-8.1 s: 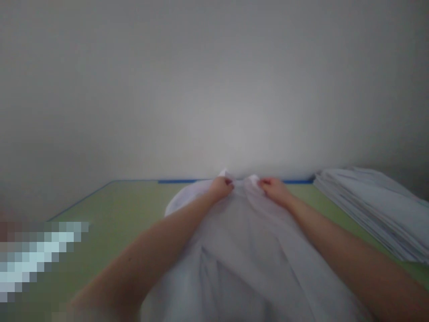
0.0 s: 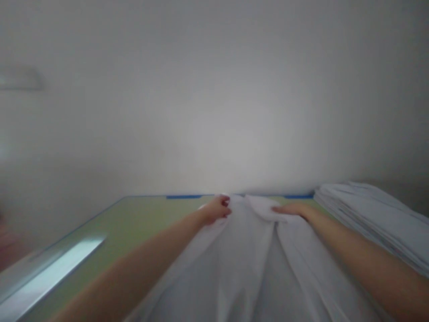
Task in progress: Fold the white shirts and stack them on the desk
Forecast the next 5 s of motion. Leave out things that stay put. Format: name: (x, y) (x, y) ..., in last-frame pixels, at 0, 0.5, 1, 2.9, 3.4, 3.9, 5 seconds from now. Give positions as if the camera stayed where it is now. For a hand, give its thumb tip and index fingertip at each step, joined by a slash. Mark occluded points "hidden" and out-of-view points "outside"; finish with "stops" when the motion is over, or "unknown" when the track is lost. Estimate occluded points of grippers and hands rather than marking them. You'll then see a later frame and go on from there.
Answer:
white long-sleeved shirt: (248, 268) (244, 265) (247, 275) (232, 265) (241, 265) (240, 266) (239, 273)
right hand: (273, 212)/(280, 218) (266, 201)/(269, 202) (270, 242)/(268, 229) unknown

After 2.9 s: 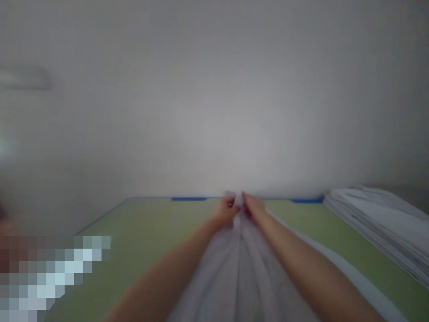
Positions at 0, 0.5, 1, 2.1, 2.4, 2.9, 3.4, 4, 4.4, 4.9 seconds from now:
white long-sleeved shirt: (241, 273) (251, 273) (251, 274) (250, 282) stops
left hand: (239, 209)/(243, 203) (242, 206)/(244, 201) (249, 214)/(253, 211) (247, 211)/(251, 210) (248, 210)/(251, 209) (250, 212)/(252, 212) (248, 211)/(251, 211) (251, 211)/(254, 212) (250, 210)/(252, 214) (253, 214)/(256, 214)

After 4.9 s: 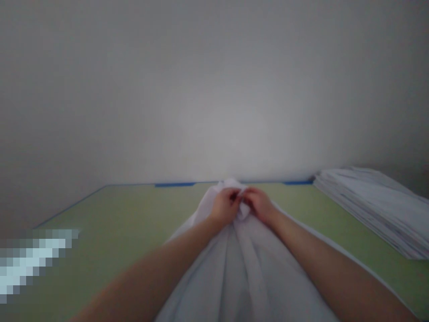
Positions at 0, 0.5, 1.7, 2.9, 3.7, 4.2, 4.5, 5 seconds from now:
left hand: (242, 197)/(245, 197) (234, 187)/(237, 189) (246, 208)/(240, 210) unknown
right hand: (244, 196)/(241, 198) (240, 199)/(241, 193) (245, 202)/(241, 185) (250, 190)/(245, 189) (241, 198)/(244, 203) (242, 201)/(243, 205) (243, 201)/(245, 206) (241, 204)/(245, 210)

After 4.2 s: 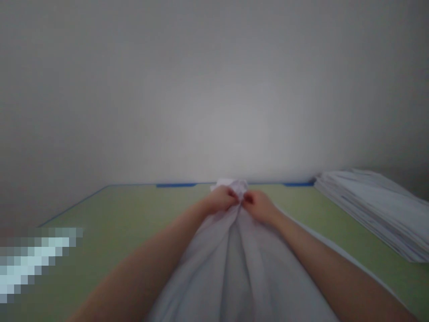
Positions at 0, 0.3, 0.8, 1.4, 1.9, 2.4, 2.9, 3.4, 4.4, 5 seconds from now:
white long-sleeved shirt: (240, 263) (240, 264) (240, 265) (240, 265) (239, 265) (240, 266) (240, 266) (240, 266) (238, 300) (241, 309)
left hand: (236, 204)/(235, 207) (237, 204)/(235, 207) (238, 203)/(236, 206) (237, 205)/(235, 207) (237, 206)/(234, 207) (238, 208)/(234, 208) (237, 204)/(234, 207) (239, 201)/(236, 204) (224, 243)/(225, 249) (232, 263)/(229, 255)
right hand: (243, 202)/(244, 206) (244, 202)/(246, 207) (242, 205)/(246, 211) (241, 206)/(240, 203) (241, 204)/(238, 203) (241, 209)/(240, 208) (240, 205)/(242, 206) (242, 202)/(245, 203) (250, 227)/(258, 229) (266, 232)/(266, 234)

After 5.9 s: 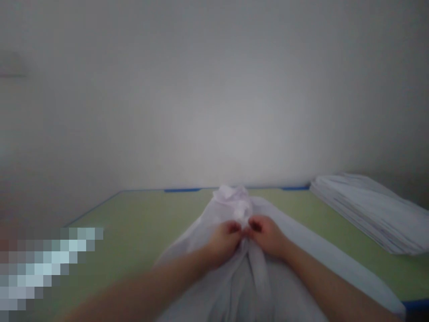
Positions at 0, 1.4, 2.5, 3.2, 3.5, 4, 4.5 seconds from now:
white long-sleeved shirt: (247, 270) (248, 275) stops
left hand: (248, 235)/(244, 241) (245, 236)/(239, 241) (246, 240)/(240, 242) (246, 243)/(242, 244) (245, 243)/(243, 251) (242, 236)/(241, 247) (244, 237)/(239, 249)
right hand: (247, 233)/(255, 235) (252, 233)/(246, 235) (249, 240)/(246, 237) (247, 244)/(246, 242) (245, 246)/(248, 245) (244, 242)/(247, 242) (244, 240)/(250, 241)

